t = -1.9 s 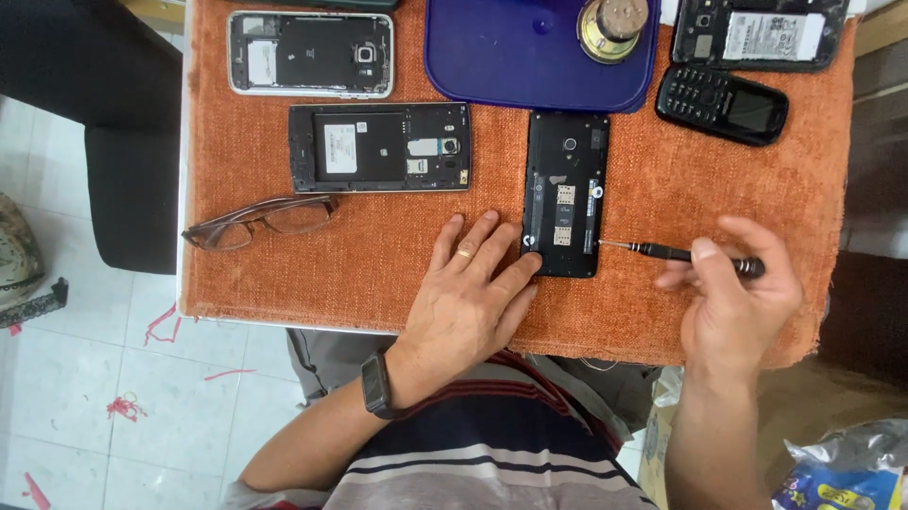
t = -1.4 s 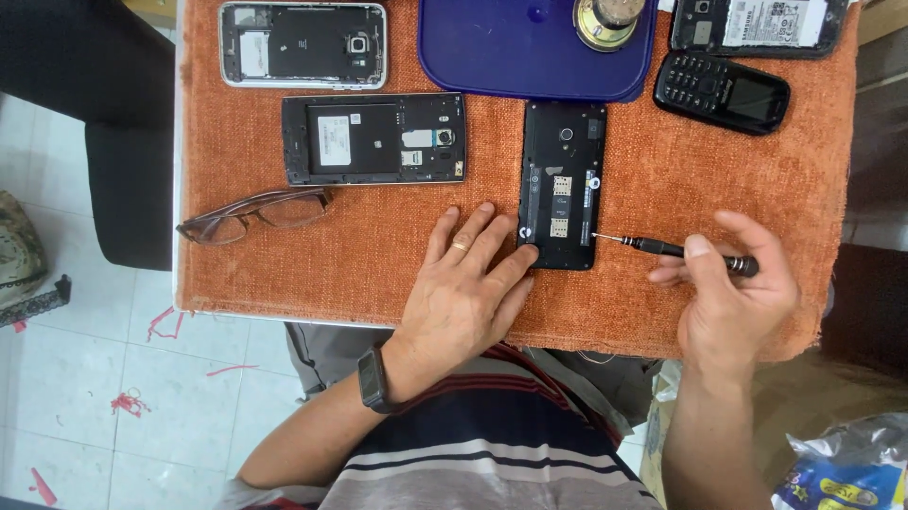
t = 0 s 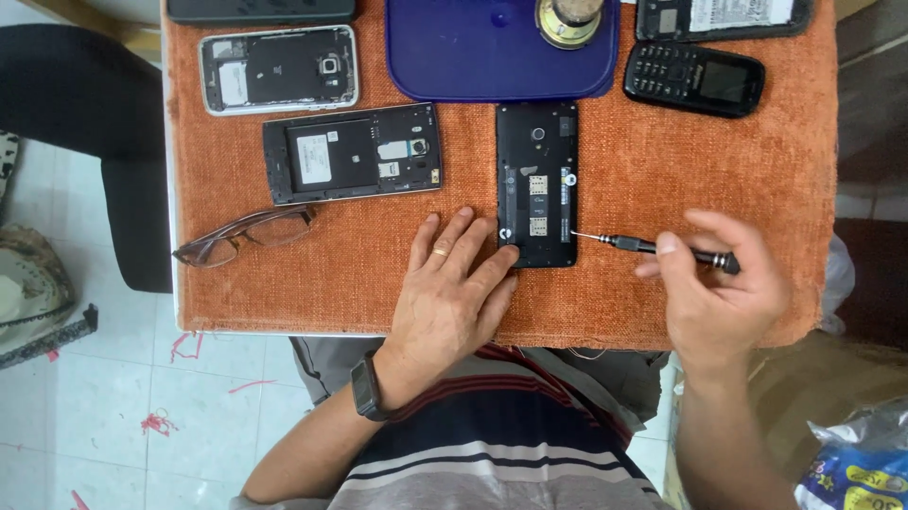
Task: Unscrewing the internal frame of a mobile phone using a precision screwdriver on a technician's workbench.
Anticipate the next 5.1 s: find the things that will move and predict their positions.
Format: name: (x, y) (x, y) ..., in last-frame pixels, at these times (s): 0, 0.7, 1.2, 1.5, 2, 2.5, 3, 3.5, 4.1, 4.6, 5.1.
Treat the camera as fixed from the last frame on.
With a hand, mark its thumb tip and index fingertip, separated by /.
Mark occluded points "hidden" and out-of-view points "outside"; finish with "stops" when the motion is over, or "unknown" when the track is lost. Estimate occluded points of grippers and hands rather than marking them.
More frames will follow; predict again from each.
black precision screwdriver: (654, 248) (642, 229) (642, 227) (641, 228) (636, 227) (631, 237) (642, 240) stops
left hand: (516, 275)/(513, 250) (514, 273)/(514, 248) (516, 274)/(516, 249) (517, 275)/(515, 248) (517, 274)/(515, 248) (517, 275)/(516, 248) (571, 269)/(575, 232) stops
right hand: (668, 231)/(686, 217) (640, 228)/(642, 177) (642, 214)/(649, 173) (640, 216)/(648, 174) (637, 217)/(636, 177) (626, 239)/(604, 204) (632, 239)/(631, 208) (640, 231)/(660, 198) (642, 227)/(652, 199) (638, 232)/(648, 202) (646, 228)/(666, 197)

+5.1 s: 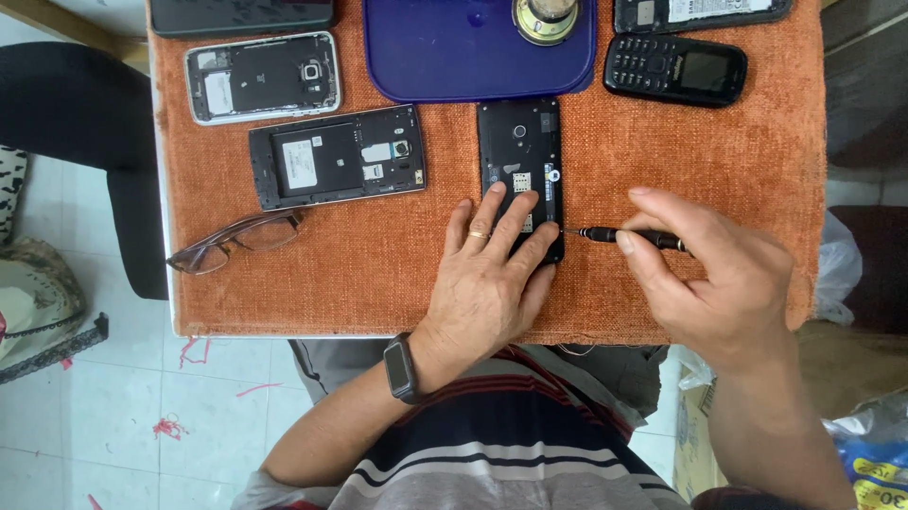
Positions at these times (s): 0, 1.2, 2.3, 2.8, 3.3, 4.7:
right hand: (624, 224)/(641, 192) (650, 228)/(674, 187) (641, 239)/(681, 190) (641, 244)/(677, 198) (644, 245)/(672, 209) (649, 244)/(676, 210)

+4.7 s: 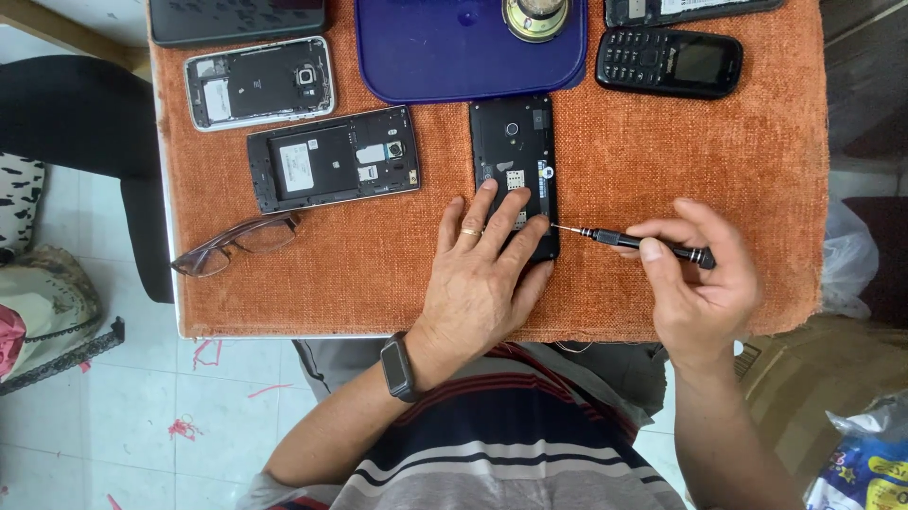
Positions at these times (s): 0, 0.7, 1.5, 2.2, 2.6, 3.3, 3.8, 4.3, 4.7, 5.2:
black precision screwdriver: (634, 242) (625, 232) (591, 214) (584, 218) (587, 221) (592, 223) (554, 231) (581, 223) (584, 224) (562, 228)
left hand: (552, 261)/(544, 221) (550, 263)/(544, 220) (530, 285)/(527, 246) (497, 300)/(492, 263) (501, 303)/(502, 254) (525, 328)/(502, 256) (509, 303)/(493, 252) stops
right hand: (646, 239)/(672, 205) (621, 229)/(625, 187) (550, 203)/(548, 177) (588, 227)/(550, 178) (571, 223)/(553, 192) (564, 222)/(560, 181) (565, 232)/(525, 214) (573, 226)/(544, 185) (581, 229)/(549, 193) (561, 229)/(523, 208)

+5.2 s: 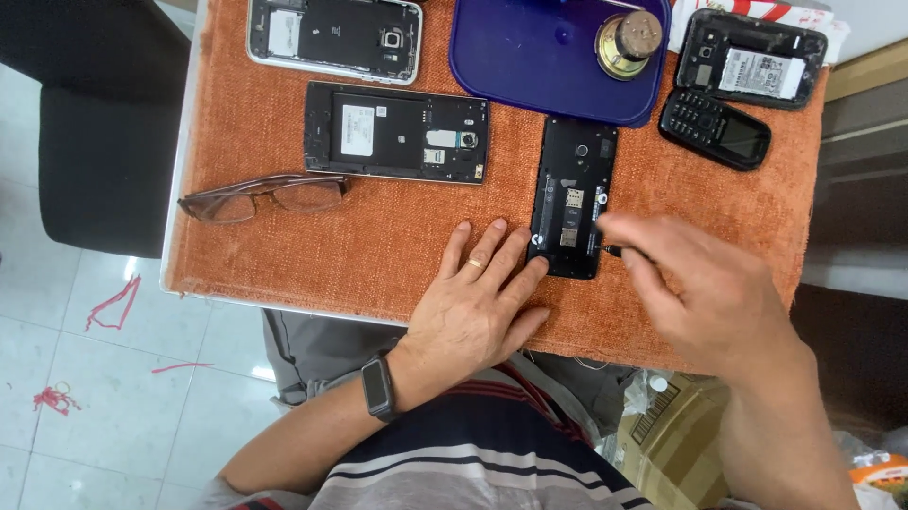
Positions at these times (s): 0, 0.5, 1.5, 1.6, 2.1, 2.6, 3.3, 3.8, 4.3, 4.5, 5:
black precision screwdriver: (634, 254) (657, 250) (649, 253) (654, 249) (653, 247) (655, 251) (657, 248) (647, 256) (658, 248) (657, 249) (655, 257)
right hand: (628, 254)/(602, 228) (636, 250)/(637, 205) (646, 267)/(622, 226) (637, 256)/(639, 208) (652, 252)/(636, 221) (642, 256)/(634, 219) (631, 241)/(634, 209) (647, 264)/(607, 233) (644, 249)/(635, 207) (643, 257)/(640, 216) (654, 270)/(630, 228)

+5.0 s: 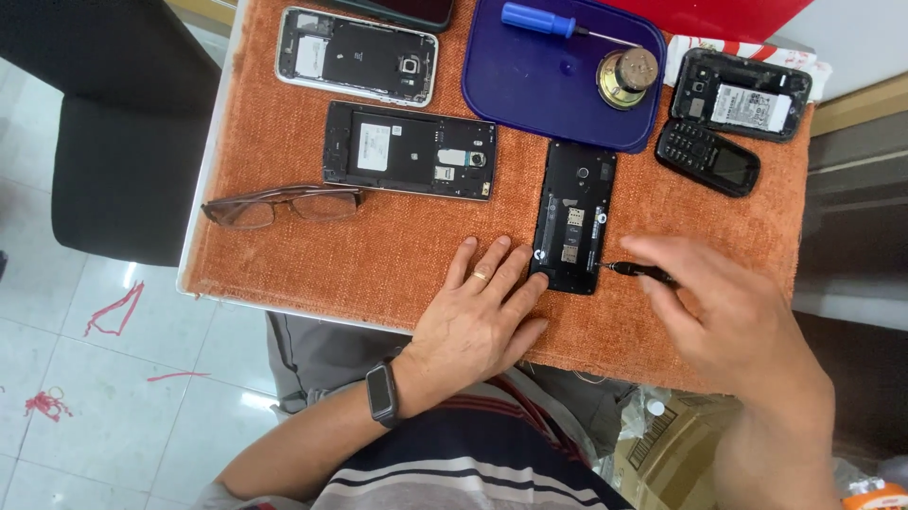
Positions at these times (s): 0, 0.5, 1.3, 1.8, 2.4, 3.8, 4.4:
black precision screwdriver: (651, 272) (652, 268) (653, 271) (673, 273) (652, 264) (630, 232) (635, 253)
left hand: (547, 323)/(542, 280) (547, 322)/(544, 278) (547, 321)/(544, 282) (551, 316)/(545, 279) (549, 321)/(544, 279) (535, 324)/(527, 283) (541, 321)/(524, 275)
right hand: (650, 285)/(627, 244) (638, 273)/(636, 238) (636, 265)/(630, 248) (678, 249)/(690, 241) (640, 265)/(629, 228) (644, 205)/(625, 163) (647, 233)/(624, 187)

